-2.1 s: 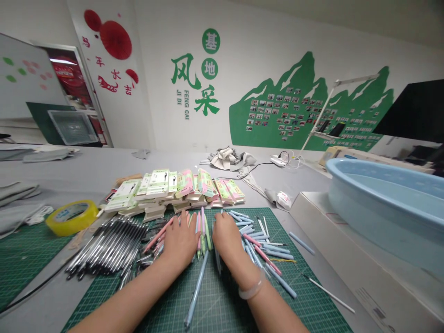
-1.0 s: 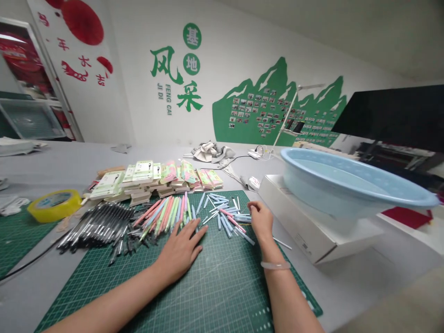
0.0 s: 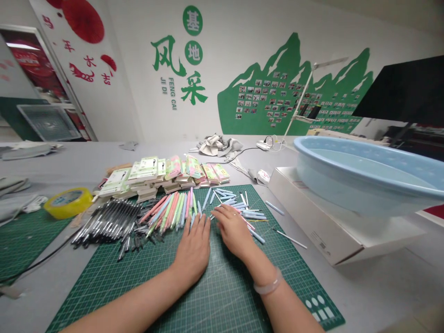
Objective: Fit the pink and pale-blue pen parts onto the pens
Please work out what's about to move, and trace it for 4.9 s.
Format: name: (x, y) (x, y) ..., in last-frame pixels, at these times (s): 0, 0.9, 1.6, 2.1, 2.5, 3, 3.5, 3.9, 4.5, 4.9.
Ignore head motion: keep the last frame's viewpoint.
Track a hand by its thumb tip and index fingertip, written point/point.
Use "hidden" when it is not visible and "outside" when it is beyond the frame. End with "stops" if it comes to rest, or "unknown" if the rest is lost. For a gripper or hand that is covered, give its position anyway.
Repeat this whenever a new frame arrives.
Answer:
pale-blue pen: (199, 208) (196, 206) (216, 209) stops
pale-blue pen with barrel: (207, 198) (207, 198) (207, 198) (207, 198) (216, 206) (231, 220) (230, 215) (232, 214) (229, 222) (168, 203)
left hand: (208, 238)/(211, 221) (204, 229)/(206, 214) (202, 206)/(198, 202) (212, 198)/(206, 196) (213, 201)/(209, 201) (230, 221)/(227, 224) (223, 221)/(220, 228) (224, 226)/(225, 225) (231, 241)/(237, 237) (173, 206)/(170, 202)
right hand: (224, 222)/(215, 213) (222, 222)/(214, 219) (254, 207)/(247, 204) (247, 210)/(241, 208) (224, 222)/(220, 222) (236, 207)/(233, 207) (237, 209)/(237, 206) (239, 207)/(238, 207) (237, 209)/(234, 206) (248, 204)/(244, 207)

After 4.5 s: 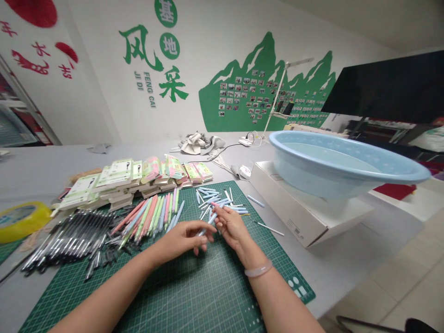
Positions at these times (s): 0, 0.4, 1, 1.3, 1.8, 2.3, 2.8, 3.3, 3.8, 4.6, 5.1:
pale-blue pen with barrel: (210, 221) (144, 208) stops
short pale-blue pen grip piece: hidden (210, 217) (210, 217) (215, 219) (218, 216) (227, 213) (227, 213) (232, 209) (233, 214) (236, 207) (236, 207)
left hand: (210, 241)/(217, 235) (149, 211)/(145, 208) (157, 211)/(153, 211) (198, 223)/(195, 223) (191, 225)/(190, 227) (206, 208)/(207, 209) (212, 209)/(210, 206) (215, 203)/(216, 205) (213, 198)/(213, 199) (216, 194)/(216, 191) (219, 196)/(218, 193)
right hand: (216, 207)/(214, 204) (227, 201)/(225, 205) (218, 223)/(214, 219) (223, 225)/(218, 218) (220, 215)/(216, 204) (228, 206)/(226, 198) (228, 207)/(228, 199) (222, 206)/(223, 204) (223, 206)/(222, 206) stops

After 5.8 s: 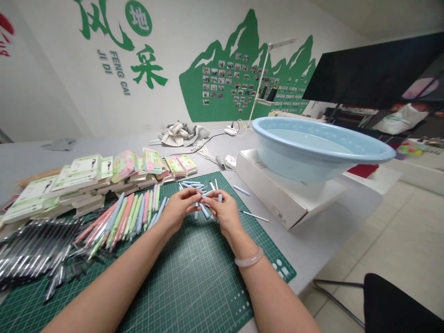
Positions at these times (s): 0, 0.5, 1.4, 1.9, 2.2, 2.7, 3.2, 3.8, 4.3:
short pale-blue pen grip piece: (220, 199) (217, 200) (201, 197) (204, 200) (204, 201) (210, 204) (208, 205) stops
thin white pen refill: hidden hidden hidden hidden hidden (188, 207) (187, 182) (197, 185) (204, 186)
left hand: (201, 195)/(201, 194) (200, 203)/(201, 200) (199, 193)/(198, 188) (203, 196)/(207, 195) (199, 195)/(204, 189) (184, 207)/(183, 210) (198, 182)/(201, 183) (201, 181)/(206, 167) (196, 186)/(196, 188)
right hand: (206, 198)/(209, 197) (203, 200)/(208, 198) (197, 205)/(193, 201) (199, 204)/(204, 194) (199, 204)/(205, 194) (208, 196)/(212, 193) (205, 199)/(207, 195) (203, 199)/(199, 197) (204, 198)/(201, 193)

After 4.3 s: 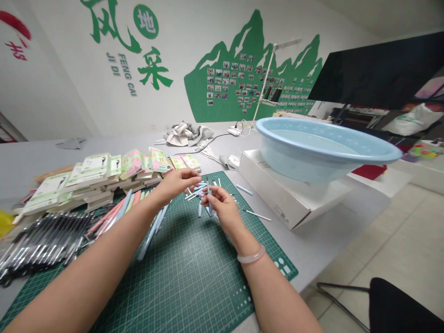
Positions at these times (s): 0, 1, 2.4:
left hand: (200, 183)/(200, 186) (203, 170)/(203, 166) (208, 179)/(209, 176)

